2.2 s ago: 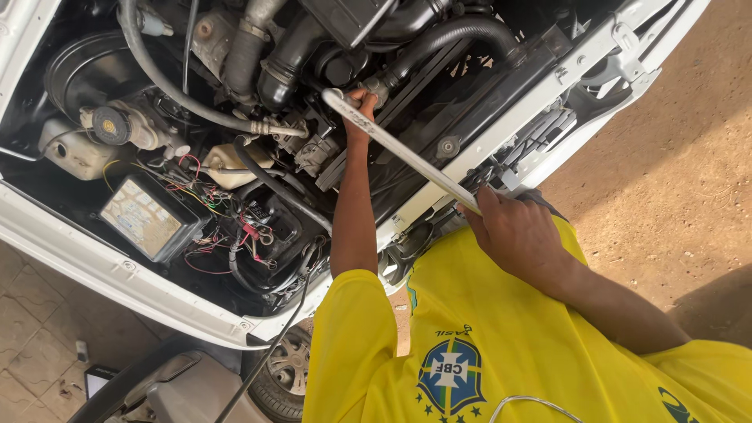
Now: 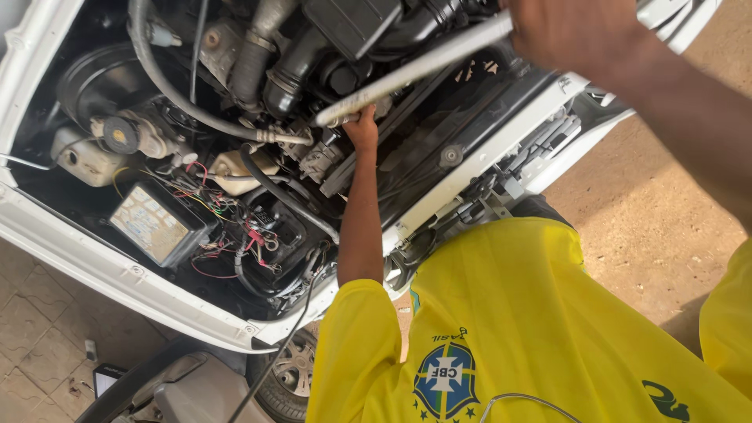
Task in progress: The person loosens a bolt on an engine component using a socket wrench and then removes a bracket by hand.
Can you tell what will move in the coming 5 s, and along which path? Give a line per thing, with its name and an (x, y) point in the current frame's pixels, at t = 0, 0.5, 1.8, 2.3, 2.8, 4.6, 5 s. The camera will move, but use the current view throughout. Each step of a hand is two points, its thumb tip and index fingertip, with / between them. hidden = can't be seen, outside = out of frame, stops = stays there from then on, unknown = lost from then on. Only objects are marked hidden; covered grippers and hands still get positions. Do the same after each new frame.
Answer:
silver L-shaped wrench handle: (429, 63) (419, 144) (452, 73) (425, 62) (395, 49) hidden hidden
metal extension bar with socket: (344, 119) (334, 121) (356, 102) (345, 101) (321, 101) (345, 117) (317, 120)
left hand: (369, 104)/(367, 114) (368, 105)/(362, 121) (376, 101)/(365, 111) (368, 100)/(359, 119) (355, 104)/(346, 118) (359, 111)/(353, 127) (345, 108)/(341, 114)
right hand: (520, 16)/(540, 25) (493, 148)/(520, 161) (519, 55)/(530, 51) unknown

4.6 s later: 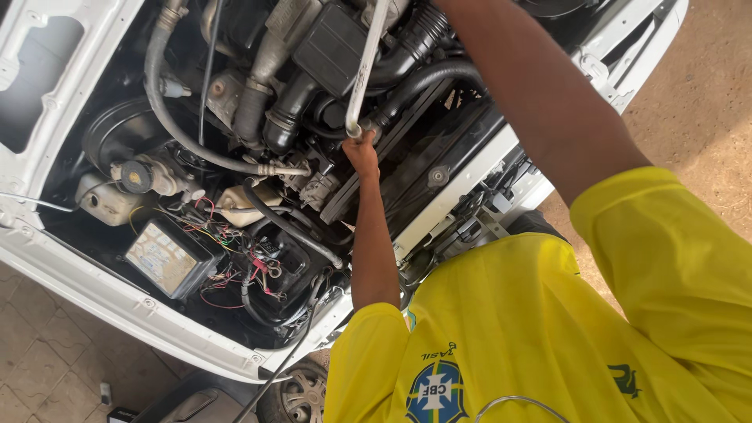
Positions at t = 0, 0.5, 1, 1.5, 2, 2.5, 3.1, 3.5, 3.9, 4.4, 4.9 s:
silver L-shaped wrench handle: hidden hidden (411, 179) (446, 134) (428, 117) (407, 96) (411, 174) (386, 93) (368, 39) (474, 177) (571, 202)
metal extension bar with socket: (357, 136) (330, 139) (344, 129) (351, 126) (358, 122) (334, 114) (351, 126) (359, 120) (351, 118) (378, 164) (462, 215)
left hand: (371, 130)/(365, 146) (357, 127)/(353, 133) (366, 122)/(358, 135) (378, 124)/(372, 116) (378, 120)/(366, 135) (361, 119)/(352, 130) (374, 120)/(369, 129) (376, 118)/(367, 129) (373, 117)/(361, 134) (375, 156)/(369, 169) (453, 208)/(442, 222)

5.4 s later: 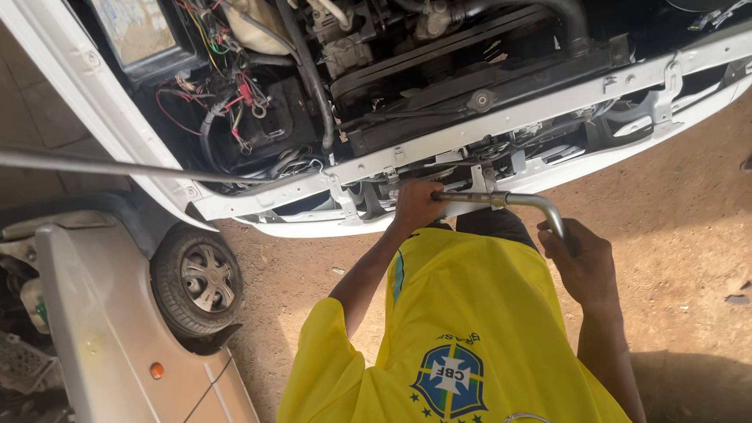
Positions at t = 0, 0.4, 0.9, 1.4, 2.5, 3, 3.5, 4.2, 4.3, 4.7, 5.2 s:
silver L-shaped wrench handle: (553, 217) (536, 226) (490, 118) outside outside outside outside outside outside outside (436, 12)
metal extension bar with socket: (452, 196) (421, 198) (376, 104) outside outside outside (318, 1) outside (318, 1) outside outside
left hand: (452, 194)/(439, 199) (436, 195)/(422, 205) (389, 94)/(388, 120) outside outside outside/(340, 6) outside/(342, 0) outside outside outside outside
right hand: (544, 234)/(544, 226) (590, 264)/(587, 258) (562, 163)/(567, 152) (460, 41)/(477, 46) (455, 5)/outside unknown

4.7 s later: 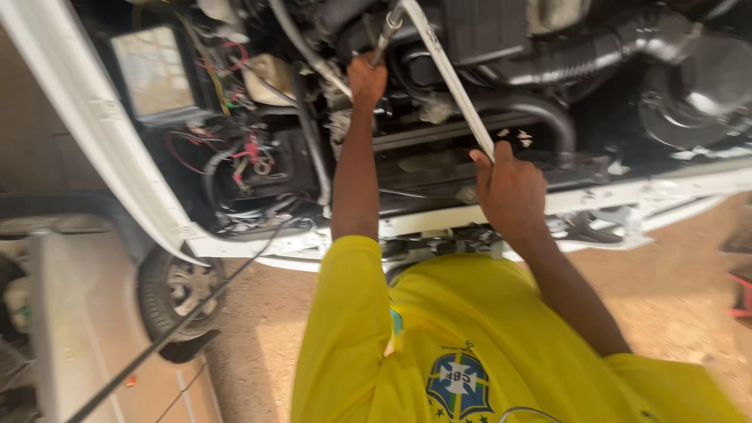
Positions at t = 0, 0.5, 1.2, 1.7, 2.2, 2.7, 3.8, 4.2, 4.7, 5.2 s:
silver L-shaped wrench handle: (455, 86) (455, 131) (561, 246) (560, 245) (537, 247) (506, 257) (571, 332) (672, 353) outside outside
metal extension bar with socket: (380, 49) (379, 71) (458, 211) (441, 210) (425, 216) (404, 225) (464, 249) (530, 258) (650, 285) (701, 270)
left hand: (376, 57)/(379, 63) (388, 66)/(388, 68) (443, 219)/(433, 218) (442, 217)/(430, 219) (428, 216)/(419, 224) (408, 223)/(399, 237) (474, 246)/(455, 257) (538, 261)/(528, 264) (657, 288)/(639, 297) (713, 270)/(686, 276)
right hand: (483, 149)/(504, 161) (485, 200)/(496, 202) (565, 301)/(575, 317) (569, 305)/(576, 309) (572, 308)/(587, 300) (545, 308)/(555, 292) (588, 396)/(605, 387) (698, 415)/(711, 405) outside outside

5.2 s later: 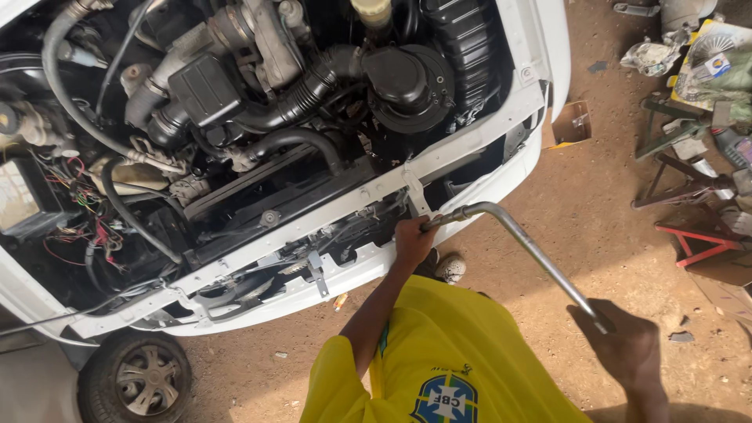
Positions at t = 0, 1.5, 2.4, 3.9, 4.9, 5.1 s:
silver L-shaped wrench handle: (545, 263) (601, 205) (568, 206) (546, 243) (545, 192) (497, 120)
metal extension bar with socket: (435, 222) (493, 152) (451, 161) (426, 196) (442, 202) (447, 192)
left hand: (440, 220)/(430, 230) (507, 136)/(485, 153) (462, 144)/(446, 162) (439, 177)/(427, 187) (437, 170)/(426, 181) (436, 166)/(426, 179)
right hand: (573, 309)/(586, 303) (611, 211)/(621, 206) (570, 210)/(580, 199) (538, 230)/(540, 219) (529, 154)/(516, 156) (461, 131)/(455, 131)

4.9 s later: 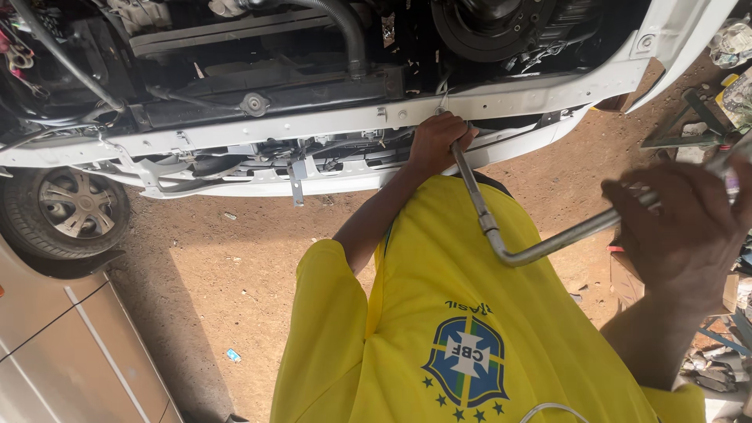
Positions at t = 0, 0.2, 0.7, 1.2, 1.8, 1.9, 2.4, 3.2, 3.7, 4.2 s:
silver L-shaped wrench handle: (599, 222) (602, 116) (623, 166) (601, 211) (577, 259) (634, 278) (622, 176) (586, 130) stops
metal extension bar with socket: (465, 173) (476, 163) (465, 175) (486, 171) (434, 147) (398, 119) (495, 129) (485, 146) (489, 139) (454, 152)
left hand: (475, 130)/(456, 140) (476, 126)/(457, 136) (479, 131)/(457, 142) (501, 169)/(474, 171) (490, 189)/(492, 181) (446, 139)/(451, 136) (536, 126)/(491, 145) (518, 137)/(479, 157) (524, 136)/(498, 159) (456, 116)/(449, 150)
right hand: (623, 190)/(607, 187) (568, 142)/(562, 139) (587, 175)/(594, 170) (592, 204)/(597, 211) (610, 267)/(610, 258) (702, 257)/(690, 267) (691, 181)/(684, 184) (601, 164)/(600, 160) (521, 162)/(521, 144) (480, 182)/(473, 193)

